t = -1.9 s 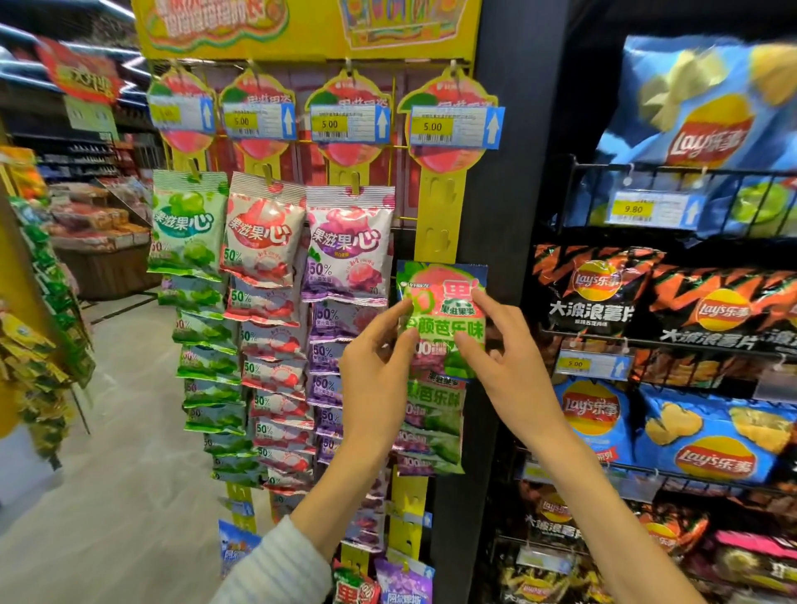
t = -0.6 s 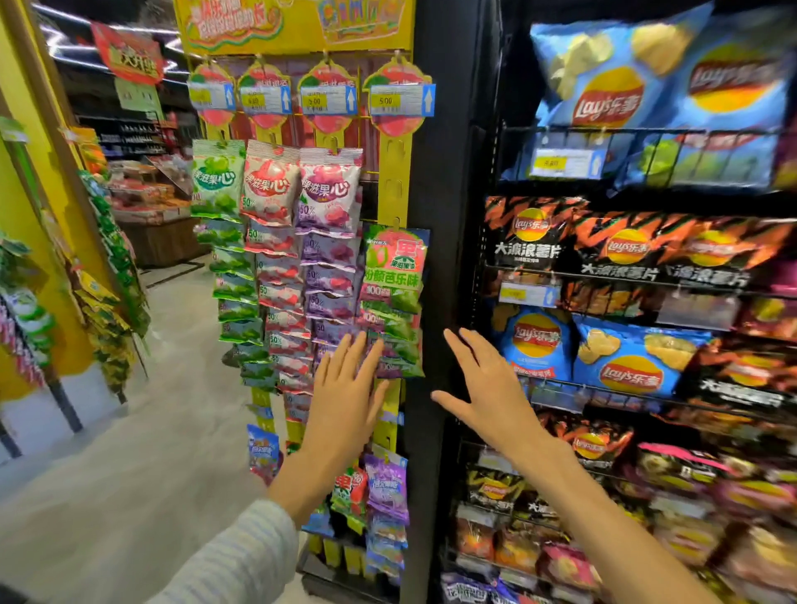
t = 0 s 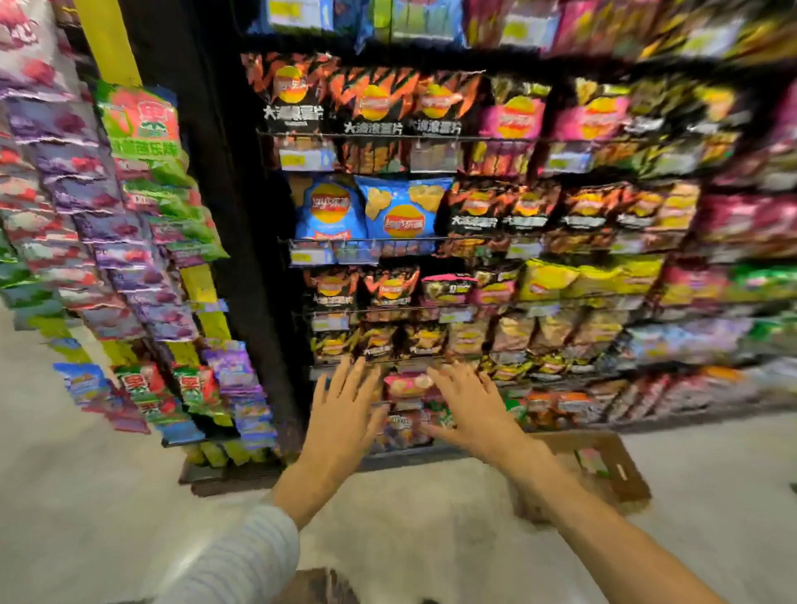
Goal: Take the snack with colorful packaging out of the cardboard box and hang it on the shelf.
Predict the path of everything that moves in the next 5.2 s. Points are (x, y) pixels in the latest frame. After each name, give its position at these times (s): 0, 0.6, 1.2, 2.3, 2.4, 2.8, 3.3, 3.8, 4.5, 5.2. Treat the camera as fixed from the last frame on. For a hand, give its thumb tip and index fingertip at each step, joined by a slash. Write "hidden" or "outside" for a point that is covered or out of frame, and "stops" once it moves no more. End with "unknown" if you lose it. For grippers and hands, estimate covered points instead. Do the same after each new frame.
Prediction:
green and pink snack packet: hidden (553, 475) (553, 475) (553, 475) (553, 475) (560, 480) (560, 481) (555, 479) (552, 478) (580, 446)
green and pink snack packet: (593, 462) (593, 462) (593, 462) (593, 462) (593, 462) (593, 462) (593, 462) (590, 461) (586, 476) (609, 448)
left hand: (384, 407)/(372, 382) (621, 454)/(594, 435) (651, 433)/(632, 421) (558, 478)/(563, 471) (554, 480)/(560, 476) (557, 478)/(556, 466) (556, 484)/(556, 471) (560, 476)/(550, 474) (555, 479)/(551, 475) (585, 449)/(581, 444)
right hand: (419, 422)/(430, 364) (658, 483)/(665, 438) (708, 446)/(713, 424) (600, 474)/(603, 469) (595, 477)/(598, 472) (594, 484)/(595, 480) (596, 484)/(597, 479) (589, 473)/(594, 468) (585, 482)/(588, 481) (612, 455)/(607, 452)

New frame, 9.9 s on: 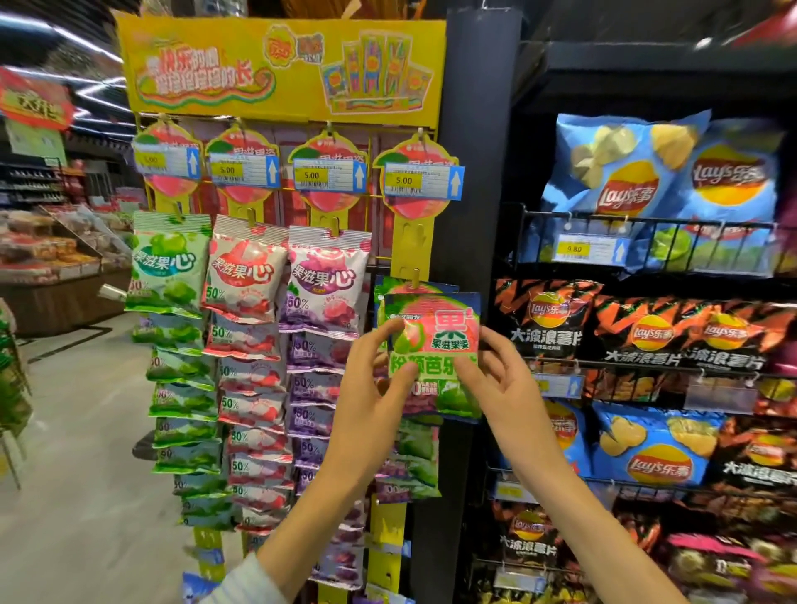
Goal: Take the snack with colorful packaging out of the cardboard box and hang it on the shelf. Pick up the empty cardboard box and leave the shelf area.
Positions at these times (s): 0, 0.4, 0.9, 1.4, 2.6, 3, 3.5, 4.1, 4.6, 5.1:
green and pink snack packet: (432, 350) (414, 256) (414, 289) (409, 290) hidden hidden hidden hidden hidden hidden
left hand: (412, 362)/(404, 320) (395, 261)/(385, 228) (392, 310)/(384, 267) (388, 410)/(387, 358) outside outside outside outside outside outside
right hand: (455, 358)/(464, 327) (439, 269)/(443, 229) (438, 311)/(445, 265) (449, 412)/(463, 346) outside outside outside outside outside outside

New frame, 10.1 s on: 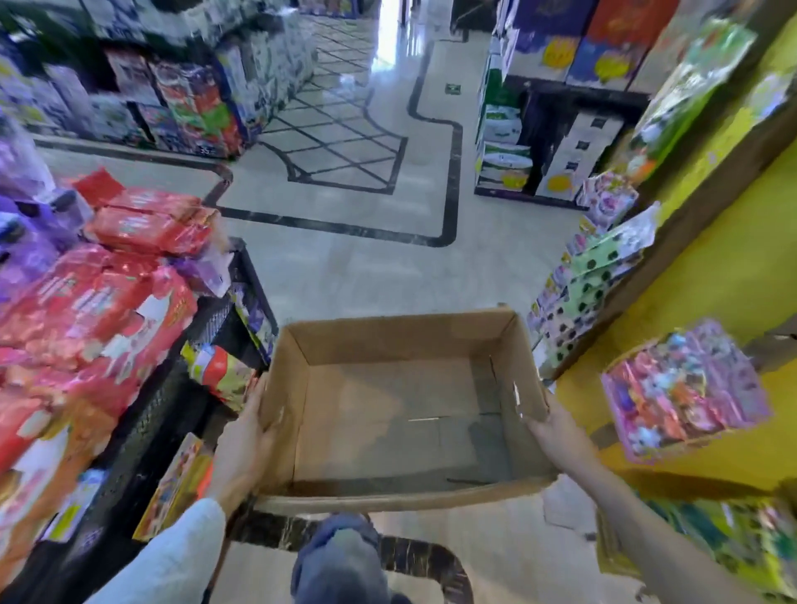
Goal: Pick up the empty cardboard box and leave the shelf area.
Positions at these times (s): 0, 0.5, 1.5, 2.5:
open brown cardboard box: (403, 411) (385, 231) (252, 128) (152, 184)
left hand: (281, 427)/(272, 371) (307, 230)/(294, 206) (216, 163)/(187, 149) (207, 201)/(197, 213)
right hand: (519, 417)/(522, 388) (463, 238)/(468, 225) (287, 107)/(276, 101) (113, 163)/(98, 172)

